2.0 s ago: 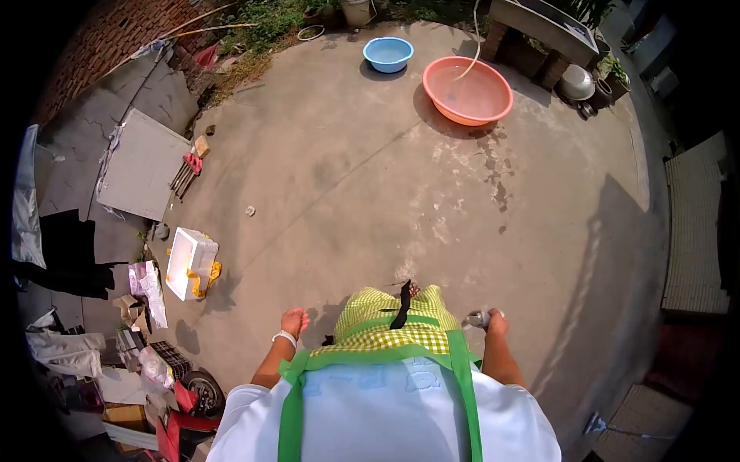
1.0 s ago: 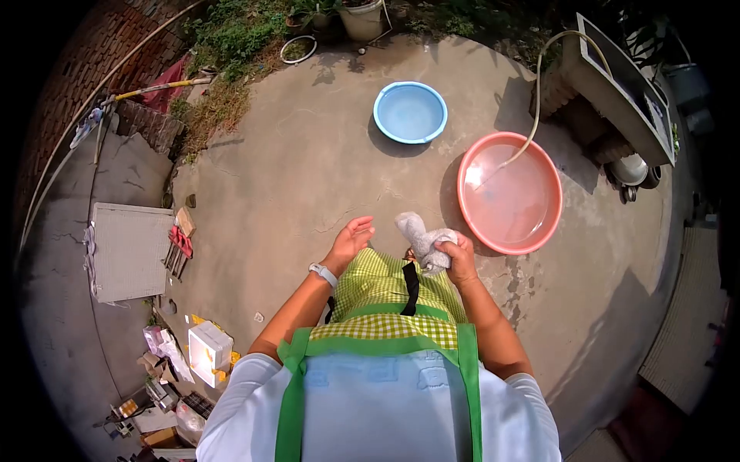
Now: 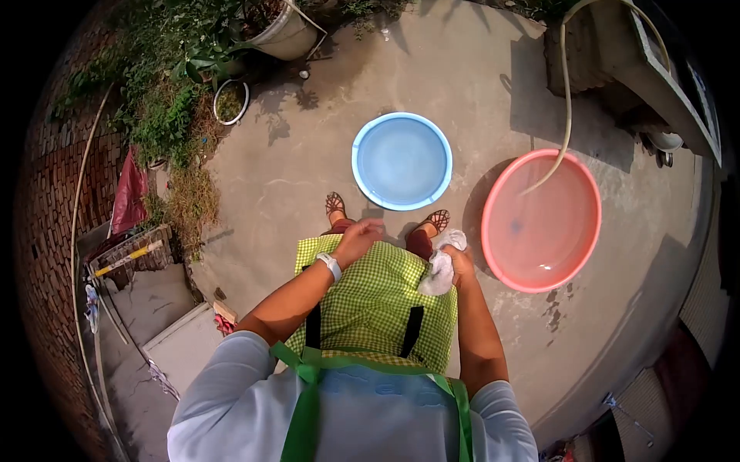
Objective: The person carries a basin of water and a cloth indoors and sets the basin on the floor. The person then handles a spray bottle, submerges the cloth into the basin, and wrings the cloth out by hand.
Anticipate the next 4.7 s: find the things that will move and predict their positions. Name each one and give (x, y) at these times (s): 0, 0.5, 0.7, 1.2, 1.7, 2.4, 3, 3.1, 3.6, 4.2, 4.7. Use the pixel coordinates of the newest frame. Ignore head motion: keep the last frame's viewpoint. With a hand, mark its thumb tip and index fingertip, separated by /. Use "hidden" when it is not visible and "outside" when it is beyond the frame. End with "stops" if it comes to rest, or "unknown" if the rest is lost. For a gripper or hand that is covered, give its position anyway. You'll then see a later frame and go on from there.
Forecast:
blue plastic basin: (401, 161) (401, 161) (401, 154) (398, 141) (396, 144) (395, 132) (401, 151) (402, 155) (406, 150) (411, 147) (419, 141)
light gray cloth: (442, 262) (435, 198) (435, 196) (440, 172) (438, 177) (440, 156) (443, 187) (442, 192) (447, 192) (447, 185) (464, 203)
left hand: (370, 221)/(372, 213) (357, 178)/(355, 180) (362, 180)/(361, 182) (362, 170)/(361, 175) (362, 171)/(360, 176) (359, 154)/(359, 159) (368, 182)/(369, 185) (368, 184)/(368, 187) (365, 130)/(364, 136) (359, 126)/(354, 134) (346, 106)/(344, 117)
right hand: (448, 242)/(451, 233) (440, 193)/(444, 188) (438, 192)/(442, 186) (443, 161)/(444, 159) (440, 166)/(442, 163) (441, 141)/(439, 142) (445, 179)/(449, 175) (446, 183)/(450, 178) (447, 185)/(452, 180) (446, 181)/(450, 175) (471, 202)/(477, 191)

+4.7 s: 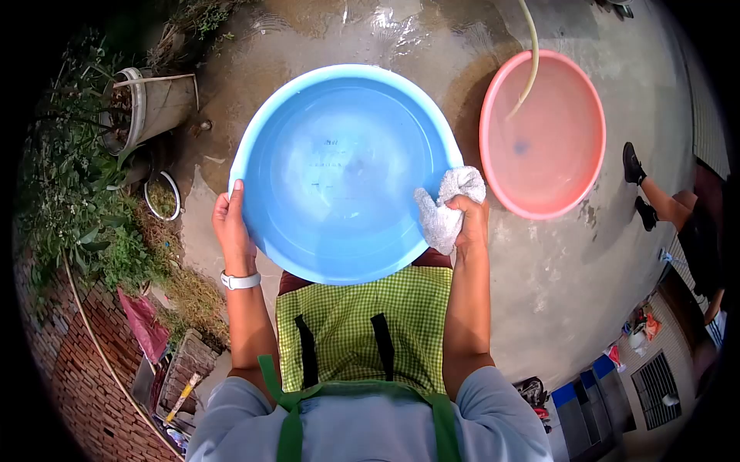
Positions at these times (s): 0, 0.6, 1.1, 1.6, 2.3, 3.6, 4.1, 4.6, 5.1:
blue plastic basin: (346, 174) (569, 341) (638, 388) (625, 387) (631, 373) (645, 343) (655, 342) stops
light gray cloth: (446, 208) (617, 336) (634, 375) (603, 394) (612, 390) (616, 372) (636, 358) (635, 364) (639, 366)
left hand: (237, 186)/(244, 199) (274, 337)/(293, 353) unknown
right hand: (455, 204)/(455, 181) (635, 329)/(641, 293) (652, 368)/(656, 348) (619, 389)/(623, 373) (620, 388)/(622, 378) (625, 370)/(625, 359) (643, 355)/(643, 347) (640, 364)/(640, 356) (643, 366)/(642, 359)

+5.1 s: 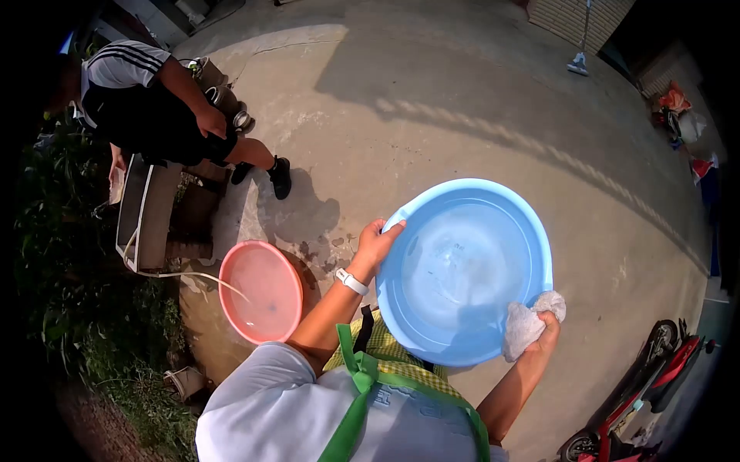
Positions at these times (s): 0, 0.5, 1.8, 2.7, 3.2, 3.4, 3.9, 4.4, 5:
blue plastic basin: (464, 271) (437, 260) (417, 222) (635, 171) (669, 181) (678, 182) (695, 177) (703, 186) (713, 209)
light gray cloth: (530, 323) (523, 259) (504, 234) (653, 219) (677, 220) (686, 218) (700, 206) (705, 210) (714, 228)
left hand: (400, 221)/(394, 231) (356, 249)/(356, 257) (336, 201)/(336, 213) (618, 124)/(612, 126) (666, 148)/(661, 148) (672, 150)/(668, 149) (694, 155)/(691, 155) (701, 165)/(699, 165) (713, 192)/(711, 192)
right hand: (541, 311)/(540, 296) (527, 242)/(519, 231) (510, 211)/(502, 203) (660, 212)/(656, 207) (685, 220)/(682, 219) (690, 216)/(688, 215) (704, 206)/(702, 205) (708, 210)/(707, 209) (716, 229)/(715, 229)

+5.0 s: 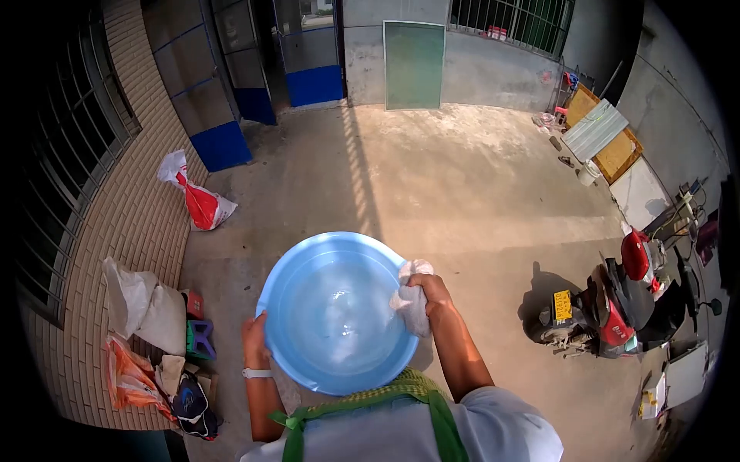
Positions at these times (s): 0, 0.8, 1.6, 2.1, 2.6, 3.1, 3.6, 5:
blue plastic basin: (338, 313) (330, 130) (296, 83) (270, 77) (245, 78) (219, 86) (190, 98) (142, 119)
light gray cloth: (412, 297) (372, 121) (321, 71) (290, 65) (259, 65) (230, 73) (200, 87) (152, 109)
left hand: (265, 307)/(268, 312) (291, 124)/(290, 128) (270, 85)/(270, 88) (248, 83)/(248, 85) (227, 86)/(228, 88) (205, 93)/(206, 96) (178, 104)/(179, 107) (131, 126)/(131, 127)
right hand: (410, 277)/(404, 270) (372, 111)/(371, 110) (320, 66)/(319, 67) (287, 62)/(285, 64) (256, 63)/(253, 67) (226, 72)/(224, 76) (197, 86)/(195, 89) (150, 108)/(151, 109)

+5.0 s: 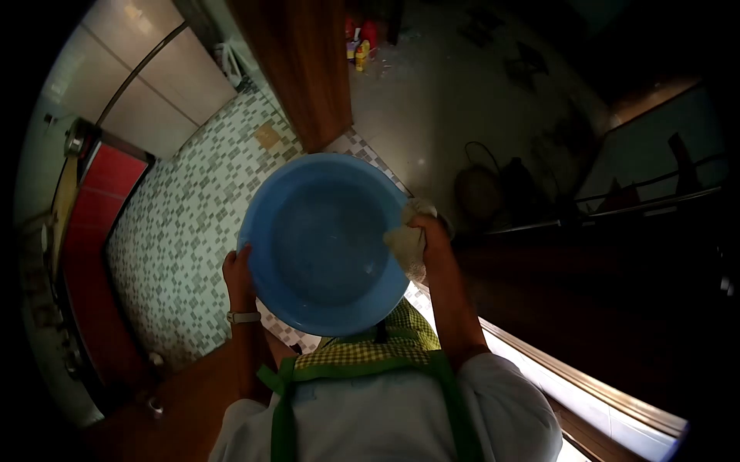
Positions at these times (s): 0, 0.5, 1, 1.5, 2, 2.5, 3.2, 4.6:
blue plastic basin: (326, 244) (385, 109) (465, 59) (515, 62) (527, 82) (522, 107) (510, 131) (510, 131)
light gray cloth: (409, 240) (450, 138) (503, 101) (536, 97) (530, 109) (515, 124) (495, 140) (515, 87)
left hand: (247, 240)/(247, 251) (319, 86)/(318, 92) (431, 28)/(427, 32) (494, 35)/(490, 36) (521, 60)/(518, 58) (523, 88)/(520, 86) (515, 109)/(516, 108) (521, 66)/(521, 66)
right hand: (411, 204)/(408, 202) (462, 114)/(456, 115) (512, 96)/(509, 96) (542, 95)/(540, 98) (536, 111)/(534, 115) (519, 126)/(518, 131) (499, 144)/(496, 147) (521, 93)/(517, 94)

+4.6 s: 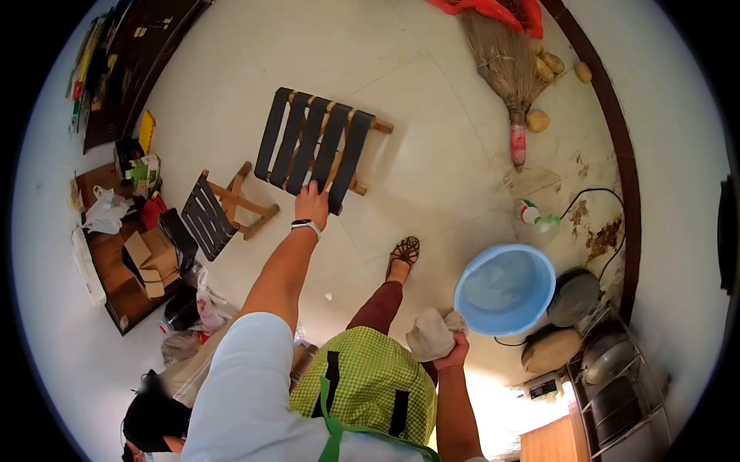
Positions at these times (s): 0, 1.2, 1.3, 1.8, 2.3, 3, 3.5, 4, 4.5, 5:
light gray cloth: (434, 334) (486, 429) (483, 434) outside (418, 459) outside outside outside outside outside
wooden folding stool with black straps: (318, 147) (271, 246) (271, 246) (271, 246) (271, 246) (271, 246) hidden hidden hidden hidden
left hand: (325, 197)/(323, 193) (329, 381)/(335, 382) (311, 382)/(319, 384) (217, 341)/(220, 333) (196, 321)/(201, 316) (366, 391)/(371, 379) (499, 446)/(497, 439) (522, 423)/(514, 422) outside (524, 458)/(523, 460)
right hand: (454, 330)/(447, 316) (508, 425)/(488, 410) (506, 433)/(486, 418) outside outside/(436, 459) outside outside outside/(340, 454) outside outside

